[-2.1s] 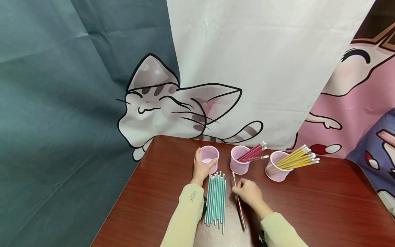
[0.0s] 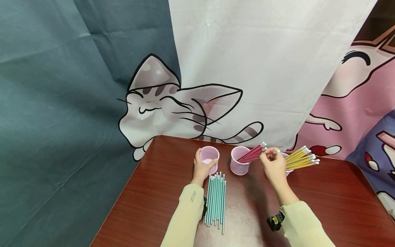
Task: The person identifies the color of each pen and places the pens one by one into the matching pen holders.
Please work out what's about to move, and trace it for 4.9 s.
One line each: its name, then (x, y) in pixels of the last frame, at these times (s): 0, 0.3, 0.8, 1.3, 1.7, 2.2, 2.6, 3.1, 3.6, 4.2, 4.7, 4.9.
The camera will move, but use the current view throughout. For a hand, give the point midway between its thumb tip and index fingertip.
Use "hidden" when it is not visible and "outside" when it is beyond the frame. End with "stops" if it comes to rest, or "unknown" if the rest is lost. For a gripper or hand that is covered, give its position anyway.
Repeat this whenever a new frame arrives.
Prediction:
red pencil: (259, 157) (258, 157) (255, 158) (251, 159) (251, 160) (251, 160) (251, 160) hidden hidden hidden hidden hidden
right hand: (265, 155) (264, 155) (262, 155) (266, 159) (287, 174) (283, 164) (282, 163) (283, 166) stops

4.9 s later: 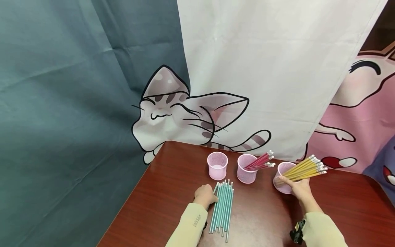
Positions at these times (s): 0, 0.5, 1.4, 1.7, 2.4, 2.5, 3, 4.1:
teal pencil: (210, 203) (209, 202) (218, 186) (219, 182) (219, 169) (218, 167) (215, 164) (203, 154)
left hand: (214, 200) (212, 198) (219, 182) (219, 179) (217, 165) (216, 164) (213, 160) (200, 153)

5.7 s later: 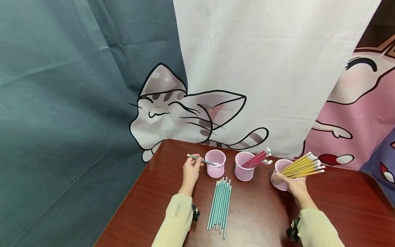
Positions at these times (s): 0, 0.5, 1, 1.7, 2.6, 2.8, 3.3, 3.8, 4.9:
teal pencil: (212, 205) (212, 205) (212, 205) (212, 205) (211, 202) (210, 202) (209, 200) (208, 198) (213, 182)
left hand: (200, 157) (201, 158) (201, 161) (210, 189) (214, 195) (213, 195) (212, 195) (212, 191) (215, 173)

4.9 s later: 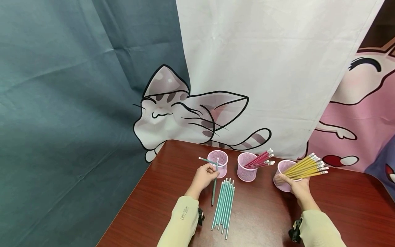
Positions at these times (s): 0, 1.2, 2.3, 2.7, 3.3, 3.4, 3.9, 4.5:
teal pencil: (215, 182) (211, 162) (206, 156) (207, 158) stops
left hand: (217, 174) (209, 158) (202, 153) (202, 156) (201, 157) (201, 158) (205, 166) (214, 182)

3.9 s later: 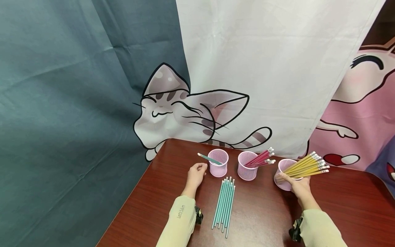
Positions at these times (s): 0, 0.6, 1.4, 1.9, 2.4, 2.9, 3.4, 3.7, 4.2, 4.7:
teal pencil: (217, 204) (217, 204) (217, 204) (214, 202) (213, 199) (213, 188) (215, 179) (214, 178) (214, 173) (213, 164)
left hand: (206, 165) (214, 181) (218, 194) (217, 194) (217, 192) (218, 178) (217, 172) (215, 170) (214, 165) (211, 159)

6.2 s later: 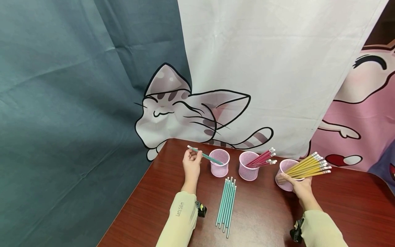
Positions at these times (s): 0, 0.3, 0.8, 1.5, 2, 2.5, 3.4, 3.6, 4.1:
teal pencil: (204, 155) (207, 158) (209, 161) stops
teal pencil: (221, 202) (221, 202) (221, 202) (221, 202) (221, 202) (221, 202) (218, 198) stops
left hand: (199, 151) (201, 154) (202, 159) (203, 163) (217, 185) (221, 192) (219, 192) (219, 192) (222, 188)

